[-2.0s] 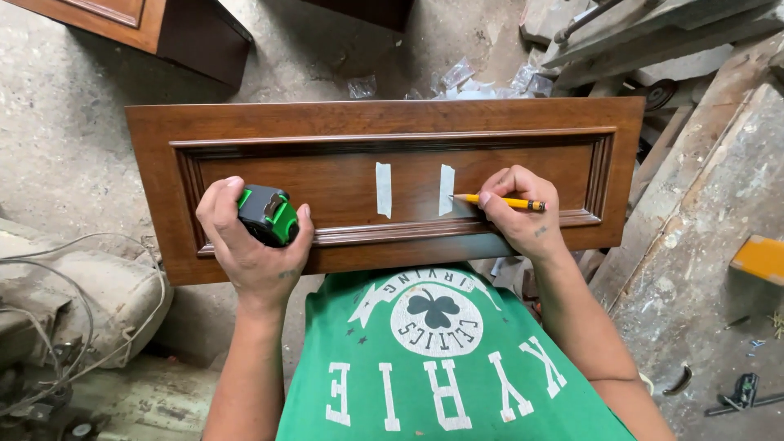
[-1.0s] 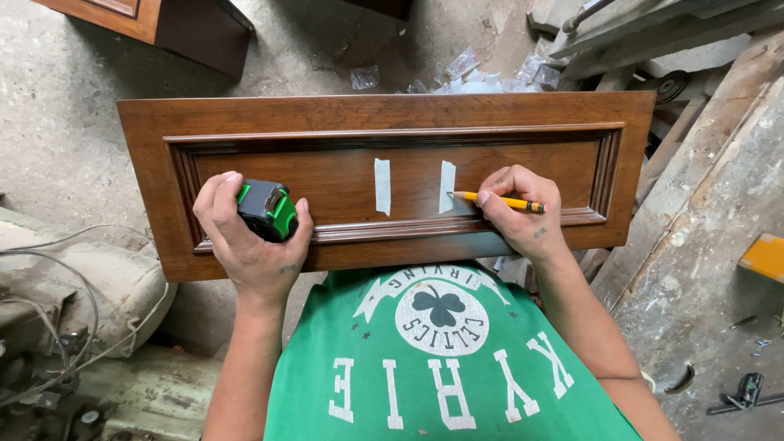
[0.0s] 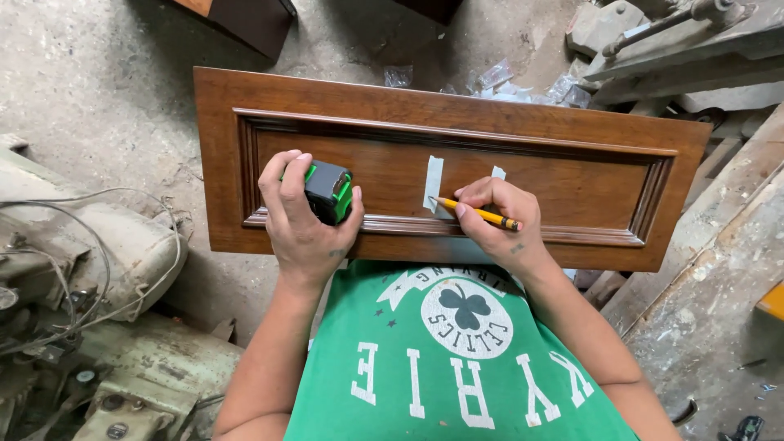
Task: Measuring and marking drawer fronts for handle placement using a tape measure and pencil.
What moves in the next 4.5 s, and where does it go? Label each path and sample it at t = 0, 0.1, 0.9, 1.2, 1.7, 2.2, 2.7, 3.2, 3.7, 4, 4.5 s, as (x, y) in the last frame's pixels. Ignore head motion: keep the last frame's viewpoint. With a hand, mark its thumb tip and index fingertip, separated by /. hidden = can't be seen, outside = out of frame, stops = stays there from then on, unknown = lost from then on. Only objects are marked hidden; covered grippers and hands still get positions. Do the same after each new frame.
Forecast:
green and black tape measure: (327, 191) (327, 191) (311, 206) (454, 281) (289, 182) (332, 183) (339, 182) (339, 178) (340, 180) (341, 179) (376, 205)
yellow pencil: (475, 213) (475, 213) (570, 213) (496, 294) (651, 211) (652, 208) (655, 215) (694, 236) (660, 218) (660, 217) (632, 228)
left hand: (353, 184)/(308, 154) (352, 184)/(307, 153) (360, 206)/(297, 161) (463, 300)/(475, 242) (333, 193)/(323, 188) (367, 196)/(361, 195) (366, 197)/(363, 200) (369, 195)/(364, 196) (369, 195)/(365, 196) (366, 198)/(366, 199) (400, 213)/(407, 200)
right hand: (456, 204)/(466, 208) (456, 204)/(466, 208) (565, 192)/(539, 202) (461, 288)/(471, 255) (624, 205)/(617, 209) (639, 197)/(648, 187) (646, 207)/(650, 201) (678, 215)/(681, 200) (649, 210)/(655, 197) (649, 211)/(655, 199) (614, 218)/(619, 209)

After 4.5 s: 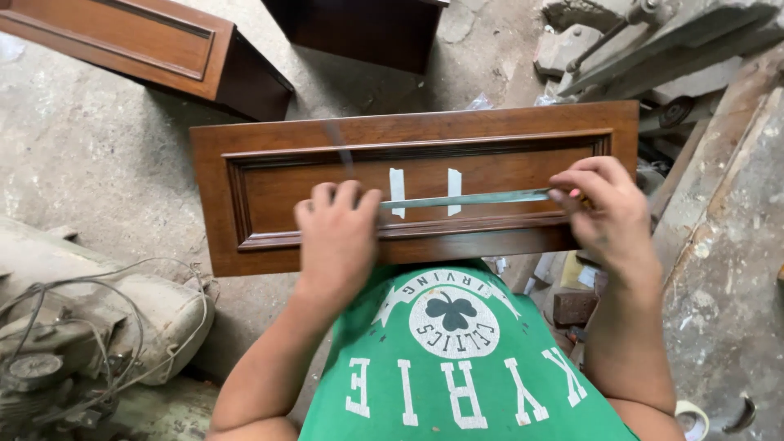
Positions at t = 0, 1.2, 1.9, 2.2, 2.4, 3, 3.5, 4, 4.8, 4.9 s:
green and black tape measure: (343, 208) (557, 244) (561, 205) (562, 201) (563, 200) (559, 195) (581, 200) (647, 271) (712, 294) (718, 291)
yellow pencil: (573, 192) (556, 204) (557, 192) (555, 189) (553, 185) (550, 181) (566, 181) (655, 275) outside outside
left hand: (365, 213)/(370, 201) (250, 245)/(219, 228) (238, 222)/(244, 218) (239, 220)/(244, 214) (240, 216)/(251, 208) (237, 217)/(247, 206) (236, 206)/(243, 199) (623, 283)/(633, 233) (753, 315)/(735, 283) (743, 329)/(734, 280)
right hand: (556, 187)/(557, 178) (537, 211)/(568, 223) (544, 196)/(566, 206) (544, 192)/(570, 204) (538, 192)/(562, 201) (538, 188)/(563, 198) (542, 197)/(575, 198) (631, 265)/(644, 241) outside outside

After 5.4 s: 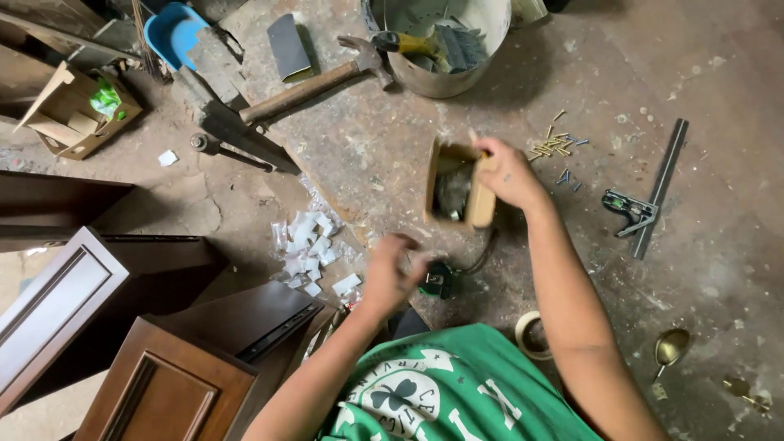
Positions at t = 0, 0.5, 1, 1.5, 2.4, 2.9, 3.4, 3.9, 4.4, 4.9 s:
yellow pencil: (479, 146) (516, 185) (470, 192) (462, 192) (464, 196) (476, 195) (473, 195) (473, 189) (476, 186) (516, 219)
small orange cardboard box of fasteners: (459, 185) (456, 218) (451, 201) (453, 204) (453, 205) (453, 205) (453, 205) (453, 205) (453, 202) (459, 194)
left hand: (431, 264)/(419, 243) (418, 192)/(414, 198) (428, 165)/(435, 167) (423, 170)/(431, 169) (423, 170)/(431, 172) (422, 171)/(430, 173) (421, 171)/(429, 173) (421, 171)/(429, 173) (421, 169)/(430, 172) (413, 180)/(417, 176)
right hand: (481, 176)/(476, 146) (499, 220)/(512, 164) (458, 182)/(459, 177) (453, 181)/(451, 182) (459, 183)/(457, 185) (467, 183)/(465, 184) (465, 180)/(462, 183) (468, 173)/(465, 175) (473, 172)/(469, 174) (509, 207)/(501, 200)

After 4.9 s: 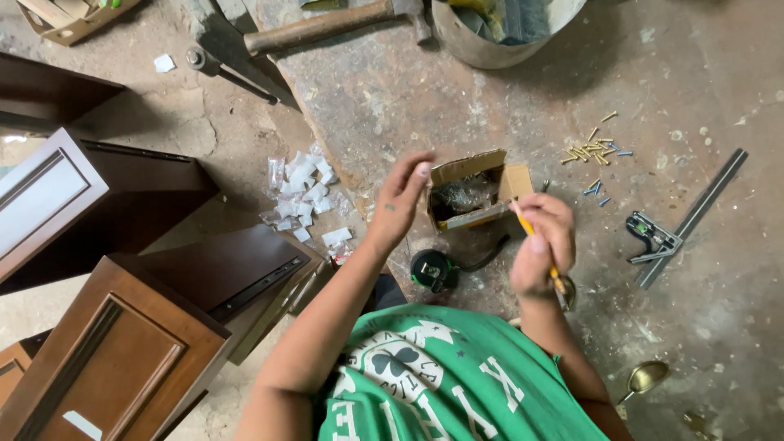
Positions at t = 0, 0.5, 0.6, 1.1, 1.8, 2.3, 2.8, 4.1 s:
green and black tape measure: (432, 269) (443, 283) (418, 299) outside outside outside outside outside
yellow pencil: (538, 246) (457, 291) (449, 289) (222, 398) outside outside outside outside
left hand: (429, 172)/(435, 166) (441, 285)/(444, 253) (432, 317)/(416, 265) outside/(117, 427) outside outside outside outside
right hand: (534, 232)/(526, 219) (440, 278)/(435, 271) (426, 280)/(425, 266) (221, 415)/(201, 405) outside outside outside (78, 439)/(74, 434)

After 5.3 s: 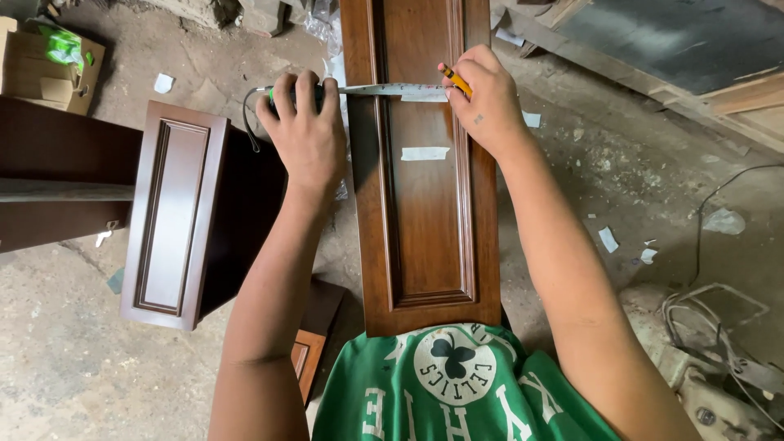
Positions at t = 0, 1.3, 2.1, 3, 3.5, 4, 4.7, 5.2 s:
green and black tape measure: (300, 96) (304, 152) (313, 159) (328, 159) (325, 138) (326, 93) stops
yellow pencil: (457, 81) (455, 135) (460, 139) (461, 142) (461, 120) (458, 88) (471, 82) (477, 77)
left hand: (315, 99)/(325, 81) (324, 157)/(332, 152) (334, 161)/(342, 154) (351, 163)/(357, 161) (348, 145)/(354, 139) (343, 112)/(354, 105) stops
right hand: (453, 85)/(458, 92) (452, 143)/(447, 143) (455, 153)/(454, 149) (456, 156)/(453, 152) (450, 125)/(451, 127) (457, 91)/(456, 92) (458, 93)/(450, 87) (463, 92)/(450, 90)

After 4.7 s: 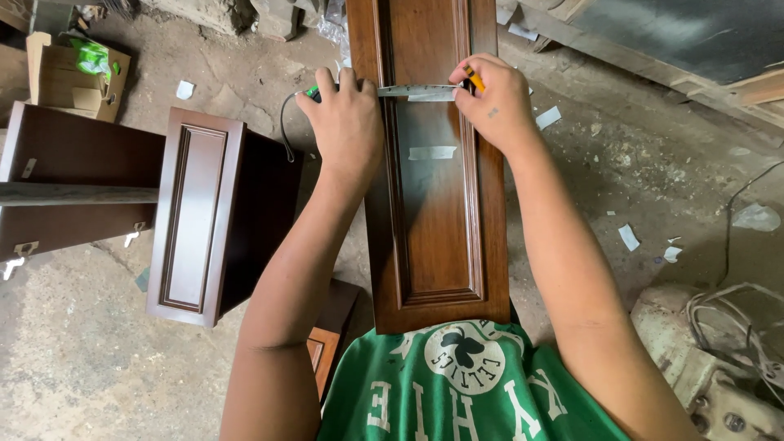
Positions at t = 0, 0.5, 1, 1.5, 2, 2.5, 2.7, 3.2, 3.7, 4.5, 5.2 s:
green and black tape measure: (333, 93) (336, 94) (337, 95) (340, 94) (334, 99) (336, 97) (337, 97) (334, 94) (335, 95) (340, 158) (680, 313)
yellow pencil: (475, 80) (481, 75) (478, 77) (477, 77) (518, 72) (460, 89) (460, 89) (480, 78) (457, 90) (511, 145) (751, 264)
left hand: (352, 112)/(361, 103) (354, 113)/(361, 103) (360, 102)/(363, 99) (360, 102)/(363, 101) (361, 104)/(364, 97) (361, 102)/(364, 97) (362, 102)/(364, 97) (361, 101)/(362, 97) (359, 102)/(362, 98) (379, 158)/(380, 155) (767, 319)/(679, 224)
right hand: (463, 90)/(454, 85) (467, 89)/(454, 88) (461, 91)/(451, 83) (459, 90)/(452, 81) (545, 49)/(498, 55) (456, 91)/(444, 71) (456, 92)/(444, 71) (465, 84)/(465, 55) (455, 105)/(443, 83) (483, 141)/(481, 127) (736, 248)/(705, 236)

